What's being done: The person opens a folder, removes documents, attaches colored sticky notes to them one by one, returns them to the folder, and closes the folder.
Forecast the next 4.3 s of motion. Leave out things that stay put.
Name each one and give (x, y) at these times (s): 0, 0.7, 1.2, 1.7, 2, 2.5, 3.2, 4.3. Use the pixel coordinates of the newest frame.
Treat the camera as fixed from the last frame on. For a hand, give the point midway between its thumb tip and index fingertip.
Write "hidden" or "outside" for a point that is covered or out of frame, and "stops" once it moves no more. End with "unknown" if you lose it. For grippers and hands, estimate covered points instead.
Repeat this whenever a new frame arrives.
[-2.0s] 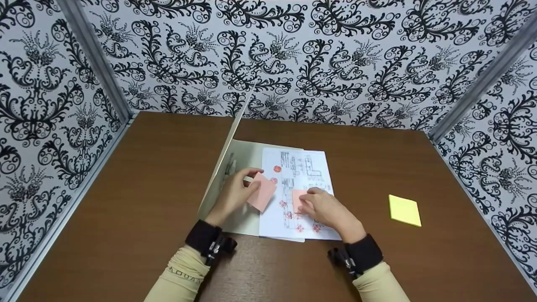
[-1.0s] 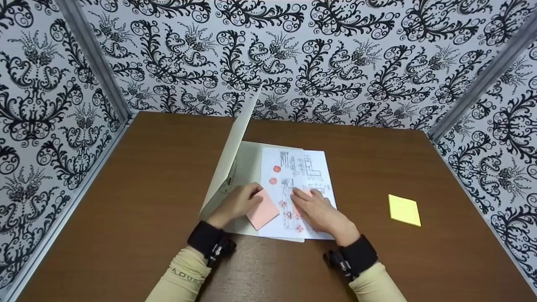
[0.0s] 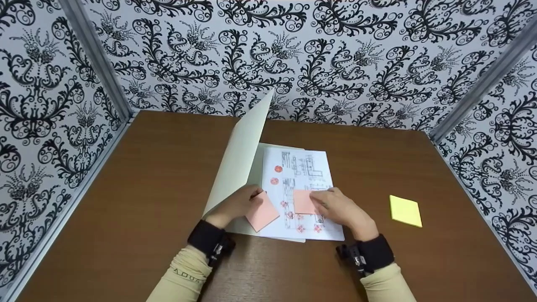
cream clip folder: (235, 172) (235, 172) (235, 172) (235, 172) (236, 172) (231, 170) (210, 160) (211, 162)
pink sticky note pad: (262, 212) (267, 209) (271, 205) (278, 199) (305, 179) (357, 180) (355, 186) (354, 187)
right hand: (314, 203) (313, 195) (288, 206) (289, 199) (320, 182) (371, 180) (364, 191) (360, 187)

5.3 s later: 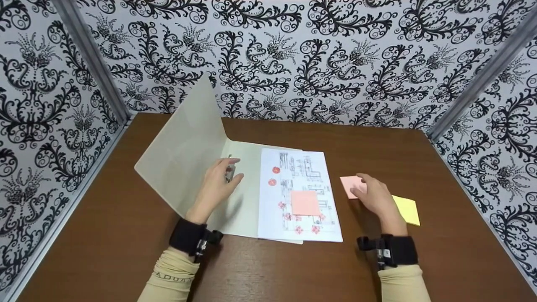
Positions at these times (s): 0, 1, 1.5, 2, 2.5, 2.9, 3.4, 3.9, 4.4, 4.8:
cream clip folder: (210, 161) (215, 173) stops
stapled technical drawings: (295, 186) (295, 186) (297, 186) (294, 188) (294, 188) (293, 189) (294, 190) (294, 192) (292, 196) (283, 193)
single pink sticky note: (305, 202) (305, 202) (305, 202) (304, 205) (304, 205) (302, 206) (301, 199) (293, 195) hidden hidden
left hand: (242, 170) (283, 224) (284, 235) (282, 238) (284, 236) (283, 231) (283, 224) (279, 218) (263, 213) (245, 211)
right hand: (357, 185) (333, 191) (334, 190) (333, 190) (332, 192) (333, 190) (339, 189) (334, 191) (327, 195) (316, 212)

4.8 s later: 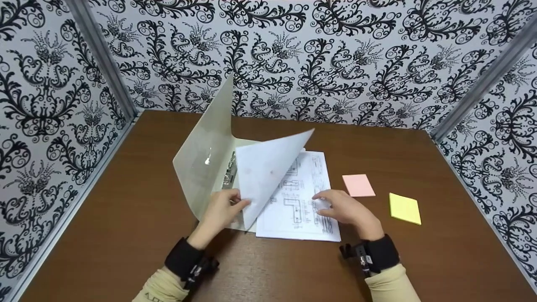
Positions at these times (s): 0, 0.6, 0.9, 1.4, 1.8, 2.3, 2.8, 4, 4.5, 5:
cream clip folder: (218, 169) (196, 145) (187, 146) (182, 146) (193, 146) (204, 151) stops
stapled technical drawings: (284, 189) (271, 187) (268, 187) (267, 187) (269, 187) (278, 195) (278, 195) (271, 182) stops
yellow sticky note pad: (405, 208) (405, 208) (405, 208) (405, 208) (405, 208) (405, 208) (405, 208) (398, 217) (355, 201) (320, 192)
left hand: (247, 206) (223, 209) (216, 212) (214, 214) (212, 215) (224, 222) (255, 217) (298, 221) (310, 201) (312, 189)
right hand: (318, 209) (316, 214) (314, 214) (314, 213) (317, 214) (330, 222) (371, 199) (401, 207) (364, 194) (334, 185)

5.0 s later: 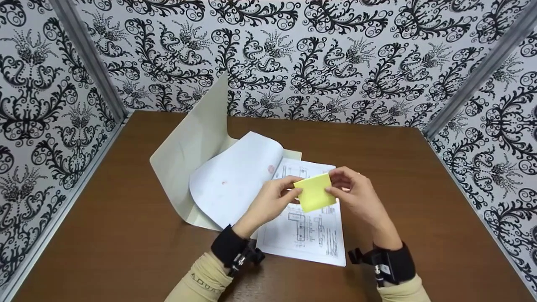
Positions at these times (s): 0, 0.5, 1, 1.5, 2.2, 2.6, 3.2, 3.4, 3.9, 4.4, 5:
yellow sticky note pad: (315, 193) (307, 194) (302, 194) (304, 188) (291, 190) (295, 193) (296, 186) (299, 185) (290, 193) (288, 197) (287, 197)
single yellow sticky note: hidden hidden hidden hidden hidden hidden hidden hidden (301, 192) (308, 189) (311, 187)
left hand: (307, 189) (303, 188) (301, 184) (300, 188) (290, 178) (296, 181) (294, 180) (292, 179) (295, 182) (293, 183) (289, 183)
right hand: (328, 185) (311, 192) (308, 192) (313, 188) (304, 200) (306, 200) (312, 196) (311, 198) (306, 199) (317, 190) (321, 186)

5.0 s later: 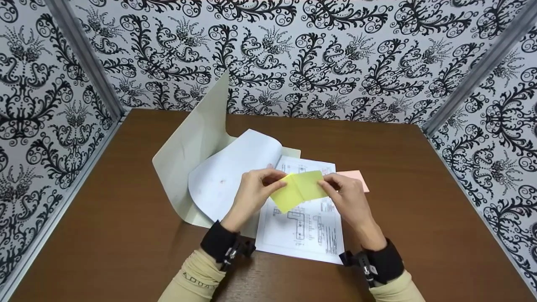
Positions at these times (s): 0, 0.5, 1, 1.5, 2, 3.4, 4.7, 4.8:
yellow sticky note pad: (285, 196) (285, 195) (279, 182) (306, 205) (352, 223) (371, 236) (375, 228) (375, 228)
single yellow sticky note: (310, 185) (313, 182) (367, 162) (385, 165) (392, 167) (389, 170) (310, 197) (306, 203)
left hand: (288, 182) (286, 181) (275, 175) (306, 194) (354, 211) (360, 218) (311, 188) (311, 190)
right hand: (320, 184) (325, 182) (378, 167) (397, 167) (405, 170) (403, 173) (315, 203) (315, 202)

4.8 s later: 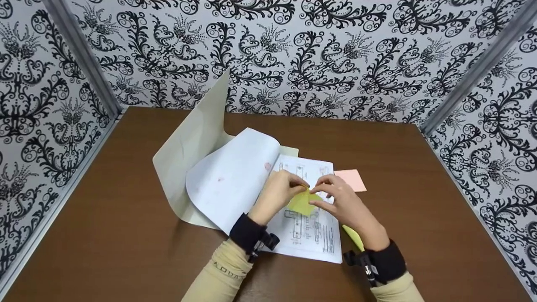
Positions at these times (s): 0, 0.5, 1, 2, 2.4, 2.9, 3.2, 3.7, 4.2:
left hand: (308, 189) (304, 194) (297, 197) (291, 200) stops

